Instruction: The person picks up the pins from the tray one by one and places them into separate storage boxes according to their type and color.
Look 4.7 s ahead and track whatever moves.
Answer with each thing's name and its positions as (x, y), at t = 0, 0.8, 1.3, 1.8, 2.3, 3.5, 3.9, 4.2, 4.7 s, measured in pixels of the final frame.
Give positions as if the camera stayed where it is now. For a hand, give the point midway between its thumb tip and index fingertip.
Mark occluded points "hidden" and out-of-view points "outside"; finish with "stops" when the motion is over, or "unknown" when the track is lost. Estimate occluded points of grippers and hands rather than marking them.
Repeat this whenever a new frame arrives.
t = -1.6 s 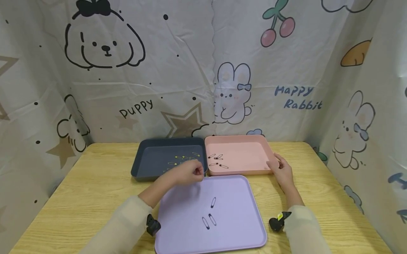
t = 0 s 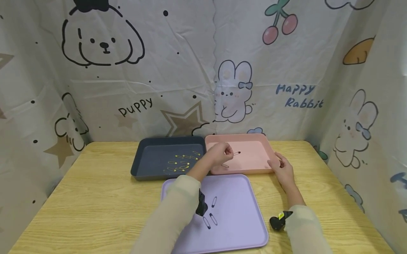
black safety pin: (237, 153) (228, 163) stops
left hand: (230, 155) (227, 152) (223, 155) (219, 160) (214, 169) (204, 213) (204, 216) (203, 218) (201, 215)

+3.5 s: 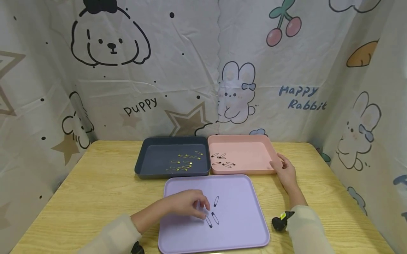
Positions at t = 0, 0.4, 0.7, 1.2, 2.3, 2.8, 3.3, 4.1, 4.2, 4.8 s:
black safety pin: (209, 222) (209, 221) (210, 222) (212, 218) hidden hidden (233, 153) (235, 153) (236, 154) (229, 157)
left hand: (206, 212) (206, 215) (206, 216) (204, 214) (214, 168) (221, 159) (226, 154) (229, 155) (230, 154) (229, 151)

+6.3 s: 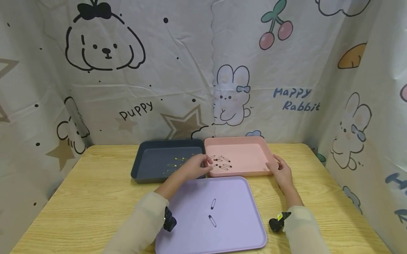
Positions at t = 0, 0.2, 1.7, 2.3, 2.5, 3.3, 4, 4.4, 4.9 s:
black safety pin: (212, 221) (212, 221) (213, 222) (214, 221) (215, 220) (239, 171) (245, 164) (243, 163) (241, 169)
left hand: (211, 166) (211, 170) (209, 214) (206, 218) (207, 216) (231, 171) (239, 164) (237, 163) (229, 161)

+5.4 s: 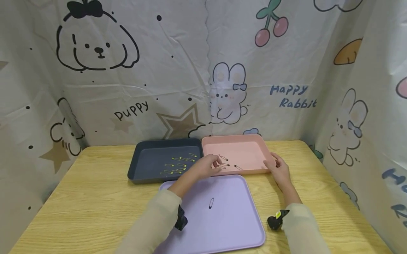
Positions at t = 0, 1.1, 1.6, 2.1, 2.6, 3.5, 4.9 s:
black safety pin: (211, 203) (211, 203) (211, 203) (212, 201) (214, 203) hidden (234, 155)
left hand: (220, 166) (206, 198) (206, 208) (207, 204) (207, 204) (212, 178) (227, 157)

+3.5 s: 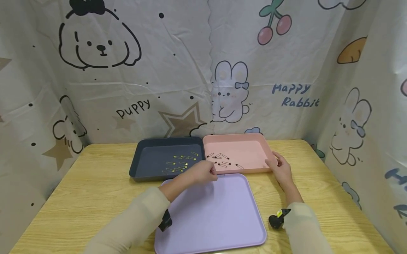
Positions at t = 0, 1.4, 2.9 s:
left hand: (213, 177) (228, 156) (227, 150)

